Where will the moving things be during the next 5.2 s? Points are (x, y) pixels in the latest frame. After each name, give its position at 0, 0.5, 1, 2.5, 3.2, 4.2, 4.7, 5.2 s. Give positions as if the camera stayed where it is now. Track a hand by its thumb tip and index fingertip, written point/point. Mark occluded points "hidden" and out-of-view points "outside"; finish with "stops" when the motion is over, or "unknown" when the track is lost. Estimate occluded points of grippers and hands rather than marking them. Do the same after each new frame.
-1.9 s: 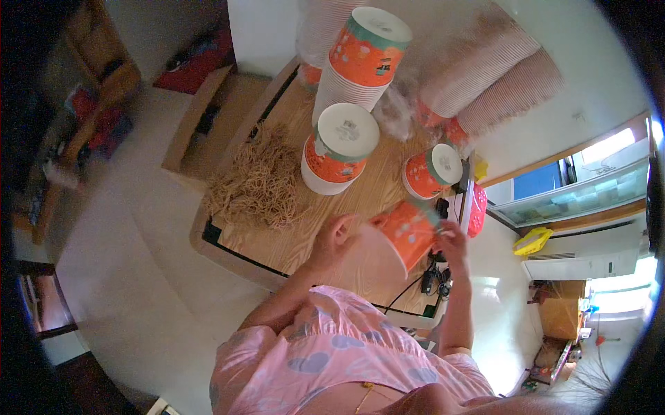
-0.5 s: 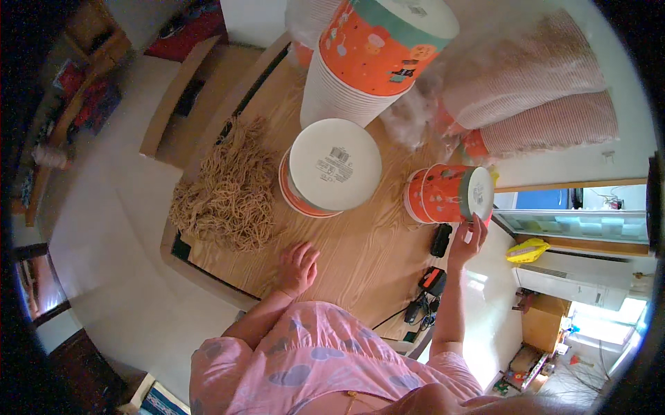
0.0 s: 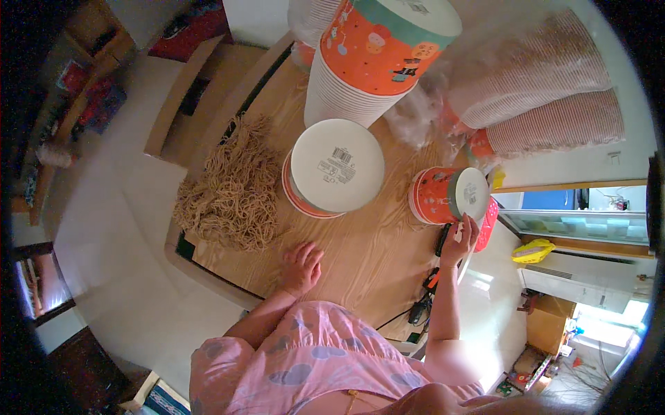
orange paper bucket with green band: (453, 195) (456, 196) (452, 197) (455, 201) (453, 200) (452, 199) (461, 207) (456, 203)
right hand: (458, 224)/(466, 215) (457, 224)/(466, 214) (453, 222)/(461, 213) (461, 222)/(462, 220) (458, 222)/(458, 220) (428, 233)/(429, 232) (427, 226)/(427, 221) (438, 221)/(441, 216)

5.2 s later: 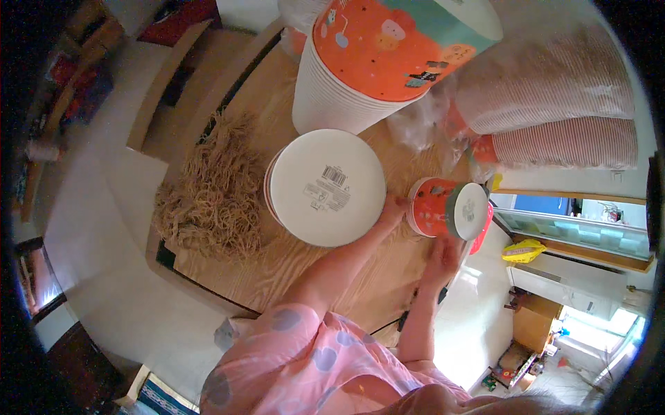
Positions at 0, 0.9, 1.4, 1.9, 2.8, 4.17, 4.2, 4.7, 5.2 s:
orange paper bucket with green band: (327, 188) (327, 188) (327, 188) (327, 188) (327, 188) (325, 227) (317, 245) (328, 291) (327, 301)
left hand: (403, 201)/(402, 201) (404, 198)/(400, 198) (407, 200)/(403, 197) (393, 202)/(393, 198) (300, 282)/(306, 274) (248, 191)/(249, 183) (249, 206)/(249, 196) (240, 281)/(237, 277) (247, 277)/(244, 273)
right hand: (433, 234)/(436, 228) (450, 225)/(453, 213) (450, 225)/(453, 214) (445, 228)/(449, 213) (384, 226)/(388, 218) (387, 224)/(380, 213) (390, 244)/(384, 231) (345, 330)/(339, 325) (366, 322)/(362, 317)

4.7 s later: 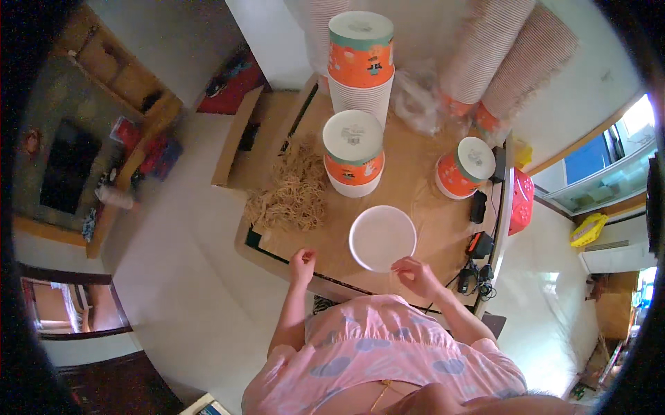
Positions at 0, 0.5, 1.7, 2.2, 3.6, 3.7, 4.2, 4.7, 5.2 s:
piece of brown twine: hidden hidden hidden (268, 175) (325, 197) (344, 205) (414, 250) (412, 254) (399, 243)
left hand: (314, 254)/(312, 252) (320, 244)/(317, 243) (306, 204)/(306, 205) (246, 158)/(246, 154) (309, 187)/(317, 176) (338, 202)/(346, 191) (401, 250)/(400, 248) (404, 253)/(402, 252) (394, 246)/(393, 245)
right hand: (401, 276)/(395, 269) (415, 257)/(411, 253) (404, 245)/(400, 240) (378, 241)/(373, 234) (323, 216)/(322, 209) (347, 216)/(349, 210) (423, 248)/(423, 247) (418, 258)/(416, 254) (411, 243)/(410, 236)

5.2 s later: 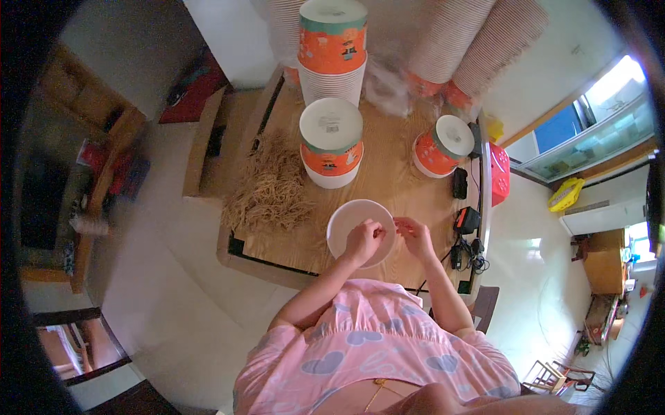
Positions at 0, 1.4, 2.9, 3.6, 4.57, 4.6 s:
orange paper bucket with green band: (361, 232) (362, 232) (392, 257) (397, 261) (392, 261) (392, 261)
piece of brown twine: (388, 229) (397, 229) (390, 220) (385, 215) (385, 224) (384, 224)
left hand: (383, 233)/(381, 232) (385, 233)/(384, 232) (383, 224)/(378, 219) (388, 220)/(383, 219) (377, 229)/(377, 225) (377, 229)/(378, 225)
right hand: (400, 227)/(398, 221) (411, 226)/(408, 228) (397, 213)/(396, 212) (389, 210)/(389, 214) stops

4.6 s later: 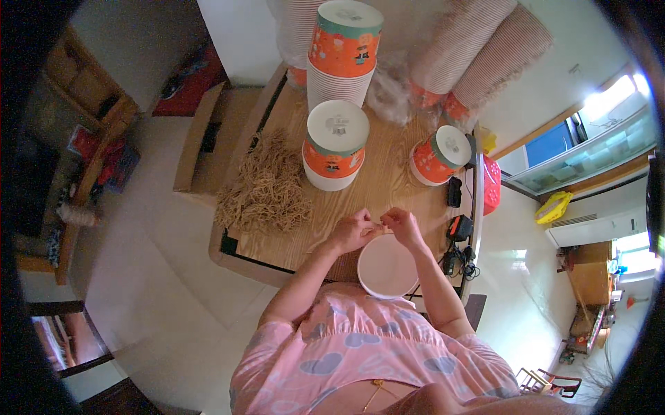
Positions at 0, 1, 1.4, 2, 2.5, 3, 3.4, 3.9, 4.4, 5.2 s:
piece of brown twine: (382, 228) (384, 231) (382, 229) (386, 226) (386, 233) (380, 239) (375, 240) (374, 239) (373, 240) (365, 241)
left hand: (376, 233)/(376, 229) (382, 237)/(383, 233) (380, 237)/(380, 234) (380, 237)/(380, 235) (378, 241)/(378, 238) (371, 237)/(373, 240) (366, 237)/(370, 240) (363, 242)/(368, 240) (366, 240)/(369, 239) (355, 239)/(356, 238)
right hand: (385, 218)/(386, 220) (387, 229)/(384, 225) (393, 220)/(390, 215) (393, 223)/(393, 222) (394, 227)/(395, 229) (390, 237)/(391, 236) (383, 246)/(383, 241) (386, 252)/(379, 236) (386, 252)/(380, 237) (375, 244)/(375, 230)

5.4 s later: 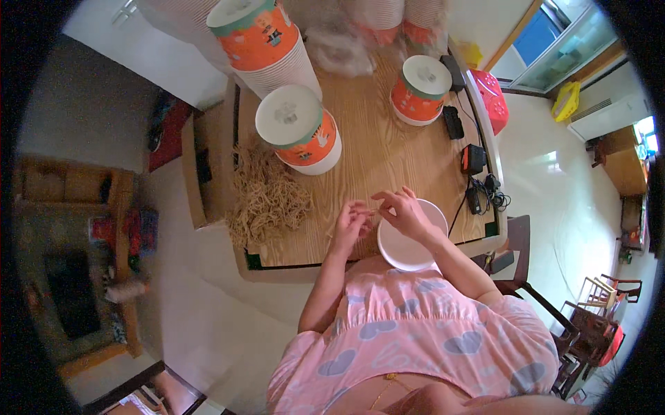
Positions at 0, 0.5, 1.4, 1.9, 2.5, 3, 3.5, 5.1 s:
piece of brown twine: (373, 211) (376, 212) (364, 210) (362, 212) (366, 211) (360, 213) stops
left hand: (365, 212)/(366, 206) (373, 210)/(375, 208) (359, 213)/(360, 212) (356, 212)/(358, 211) (358, 214)/(360, 213) (353, 212)/(356, 214) stops
right hand: (382, 211)/(377, 199) (382, 211)/(382, 206) (370, 213)/(373, 210) (372, 216)/(373, 214) (369, 214)/(369, 209) stops

